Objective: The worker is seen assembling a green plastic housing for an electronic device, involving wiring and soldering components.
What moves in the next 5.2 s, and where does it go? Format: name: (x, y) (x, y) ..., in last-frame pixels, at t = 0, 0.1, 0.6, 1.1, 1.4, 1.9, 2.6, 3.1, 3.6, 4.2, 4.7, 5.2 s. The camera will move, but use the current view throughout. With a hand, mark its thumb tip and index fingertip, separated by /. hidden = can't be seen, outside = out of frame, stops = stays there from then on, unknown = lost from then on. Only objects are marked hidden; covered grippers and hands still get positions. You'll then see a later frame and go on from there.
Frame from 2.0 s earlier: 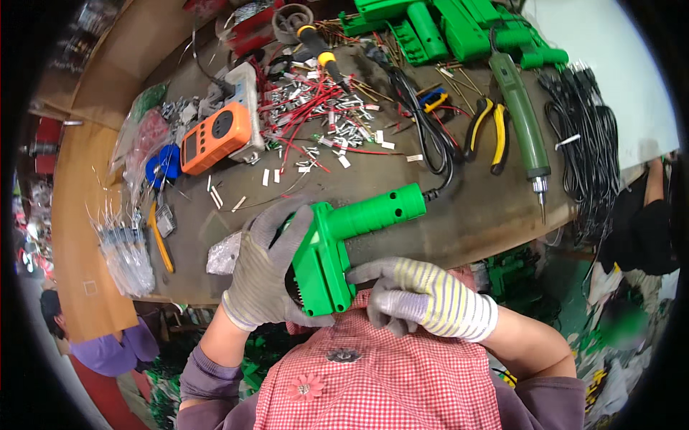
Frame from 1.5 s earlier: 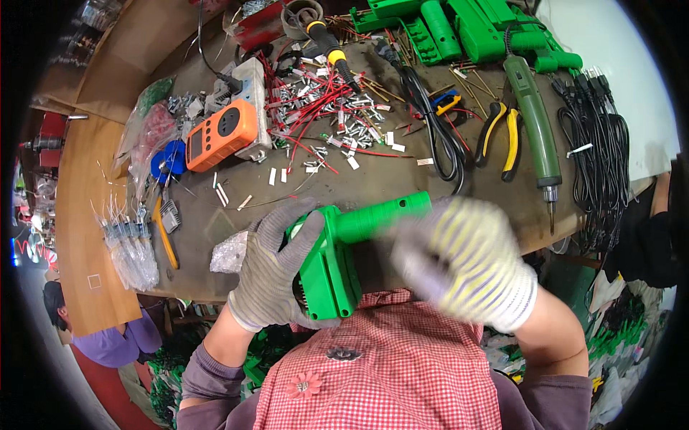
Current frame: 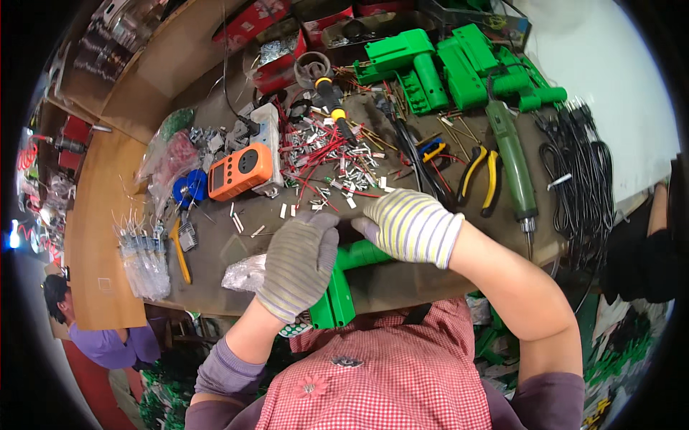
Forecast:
long brass screw: hidden hidden hidden hidden hidden hidden (351, 273) (367, 269) (364, 278) (364, 275) stops
left hand: (333, 234)/(334, 219) (334, 232)/(340, 214) (343, 228)/(341, 216) (342, 226)/(341, 217) (347, 227)/(344, 217) (343, 230)/(339, 214) (338, 244)/(342, 231) (358, 252)/(372, 232) (306, 191)/(304, 184) (320, 252)/(328, 241) (315, 212)/(315, 204) (312, 208)/(309, 201)
right hand: (354, 228)/(371, 224) (355, 229)/(374, 228) (384, 136)/(383, 134) (369, 129)/(371, 126) (381, 116)/(375, 103) (388, 133)/(385, 104) (365, 273)/(364, 262) (373, 273)/(375, 263) (386, 283)/(382, 275) (387, 283)/(379, 275) (387, 286)/(380, 278) (387, 286)/(373, 275)

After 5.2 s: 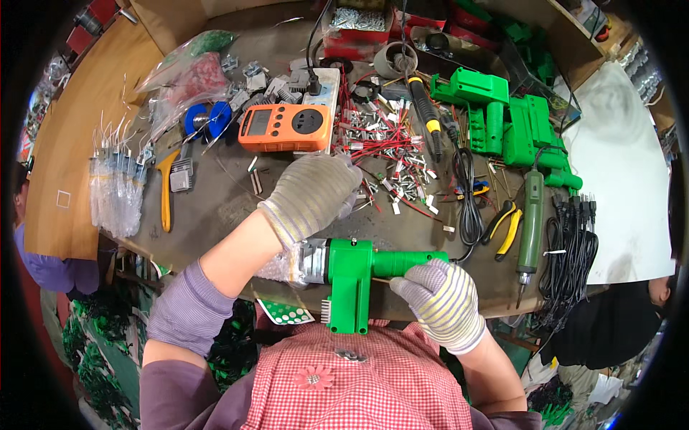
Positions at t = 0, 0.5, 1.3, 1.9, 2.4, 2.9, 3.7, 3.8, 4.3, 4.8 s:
green corded heating tool: (351, 264) (350, 265) (352, 265) (351, 264) (351, 264) (348, 263) (347, 290) (353, 283) (351, 265) (356, 263)
left hand: (341, 195)/(340, 187) (325, 242)/(327, 231) (332, 345)/(359, 332) (359, 185)/(363, 178) (358, 184)/(367, 176) (348, 184)/(350, 179) (413, 267)/(425, 251) (406, 277)/(426, 254) (405, 283)/(424, 244) (405, 275)/(405, 243)
right hand: (405, 298)/(398, 284) (393, 295)/(384, 281) (421, 199)/(417, 191) (373, 341)/(371, 329) (399, 325)/(386, 308) (426, 281)/(423, 264) (422, 293)/(419, 279) (424, 292)/(425, 281) (446, 277)/(453, 274) (420, 300)/(416, 281)

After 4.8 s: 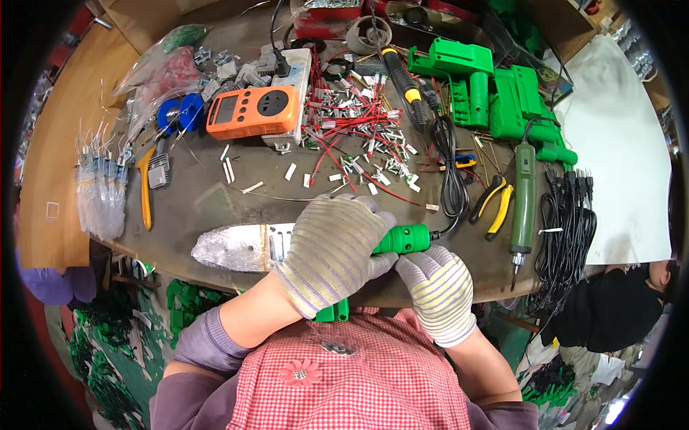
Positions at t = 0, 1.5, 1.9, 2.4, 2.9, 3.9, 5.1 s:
green corded heating tool: (334, 247) (331, 248) (327, 246) (330, 244) (328, 245) (330, 242) (353, 233)
olive green electric screwdriver: (524, 201) (524, 201) (524, 201) (564, 213) (540, 221) (525, 210) (512, 363)
left hand: (387, 258)/(385, 224) (384, 261)/(383, 224) (382, 264)/(389, 224) (398, 265)/(392, 235) (396, 267)/(386, 242) (394, 261)/(383, 232) (358, 236)/(374, 201)
right hand: (406, 285)/(400, 264) (420, 257)/(419, 246) (460, 238)/(463, 217) (560, 227)/(546, 187) (482, 245)/(485, 187) (452, 236)/(443, 173) (441, 426)/(452, 298)

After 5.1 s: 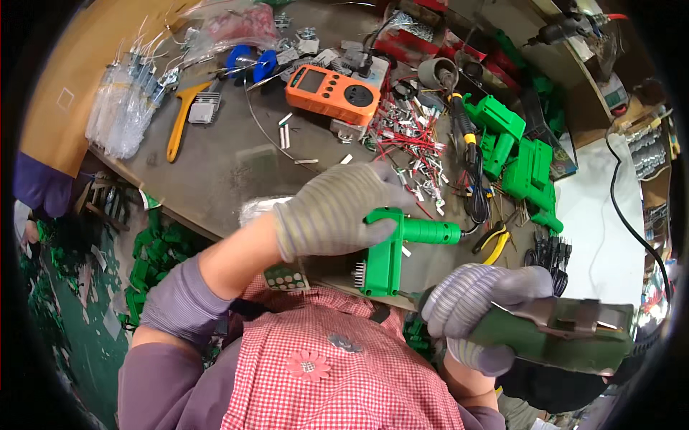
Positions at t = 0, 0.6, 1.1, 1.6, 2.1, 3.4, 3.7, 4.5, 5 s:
green corded heating tool: (384, 232) (381, 232) (382, 231) (386, 234) (397, 245) (380, 273) (373, 272) (376, 276) (370, 271)
olive green electric screwdriver: (533, 328) (502, 318) (491, 345) (484, 337) (524, 373) (503, 271) (490, 276) (484, 265) (485, 269)
left hand: (392, 235)/(413, 210) (355, 254)/(411, 226) (354, 256)/(407, 227) (359, 256)/(410, 226) (366, 261)/(416, 243) (339, 291)/(354, 235) (333, 292)/(349, 236) (328, 297)/(349, 244) (327, 294)/(355, 236)
right hand: (501, 367)/(506, 273) (437, 331)/(454, 288) (392, 360)/(415, 318) (414, 366)/(438, 295) (465, 347)/(478, 244) (566, 270)/(548, 247) (545, 276)/(527, 256) (541, 257)/(519, 250) (543, 258)/(521, 242)

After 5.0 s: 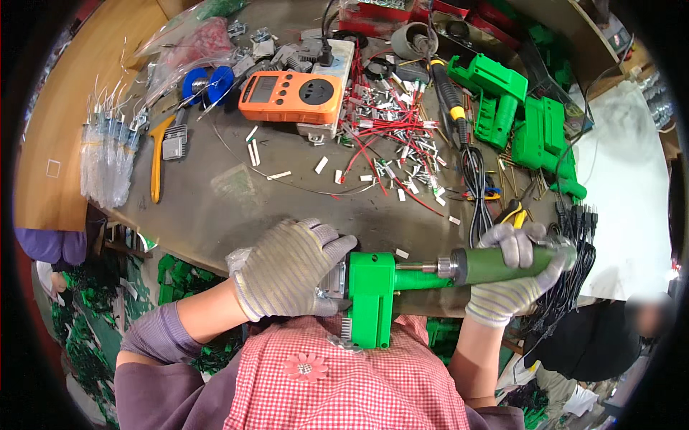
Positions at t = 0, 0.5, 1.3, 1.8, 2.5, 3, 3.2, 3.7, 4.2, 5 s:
green corded heating tool: (371, 277) (372, 276) (380, 277) (384, 271) (373, 273) (355, 259) (360, 256) (364, 253) (365, 257) (374, 245)
olive green electric screwdriver: (501, 263) (504, 295) (489, 294) (488, 288) (562, 238) (546, 236) stops
yellow-handled pliers: (514, 214) (514, 214) (514, 214) (514, 214) (514, 214) (516, 216) (522, 218) (444, 312) (413, 283) hidden
left hand: (329, 305)/(351, 242) (335, 300)/(352, 237) (339, 308)/(359, 240) (342, 301)/(364, 233) (313, 313)/(345, 250) (291, 286)/(323, 229) (295, 283)/(326, 226) (304, 280)/(307, 222) (307, 280)/(311, 222) (302, 278)/(306, 218)
right hand: (567, 247)/(541, 230) (563, 289)/(540, 272) (562, 294)/(534, 286) (562, 288)/(539, 270) (562, 230)/(589, 209) (504, 217)/(532, 201) (511, 221)/(538, 193) (457, 334)/(450, 286) (435, 319)/(414, 271) (472, 148)/(487, 117)

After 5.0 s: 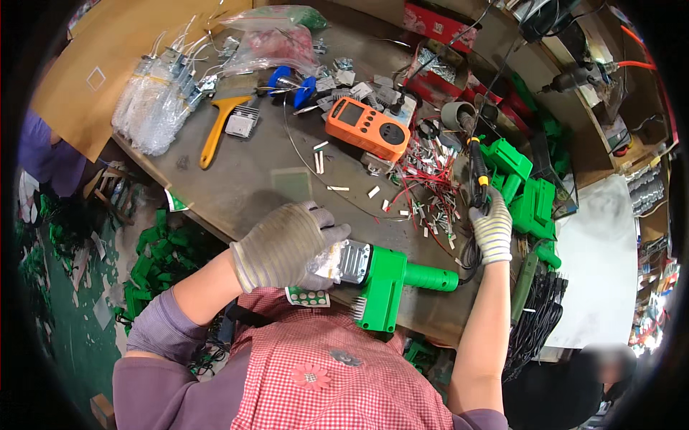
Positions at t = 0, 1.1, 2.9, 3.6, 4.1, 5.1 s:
green corded heating tool: (385, 269) (143, 304) hidden hidden hidden hidden
bubble-wrapped heating plate with wires: hidden hidden (248, 152) (333, 257) (332, 257) (325, 252)
black plastic ring: (427, 129) (427, 129) (427, 129) (419, 130) (429, 135) (431, 271)
left hand: (323, 282)/(343, 229) (141, 308)/(138, 284) (256, 163)/(259, 116) (336, 281)/(359, 236) (338, 282)/(361, 234) (388, 297)/(399, 283)
right hand: (474, 208)/(491, 186) (212, 275)/(202, 234) (448, 245)/(448, 231) (407, 144)/(419, 127) (415, 146)/(426, 130) (434, 285)/(443, 275)

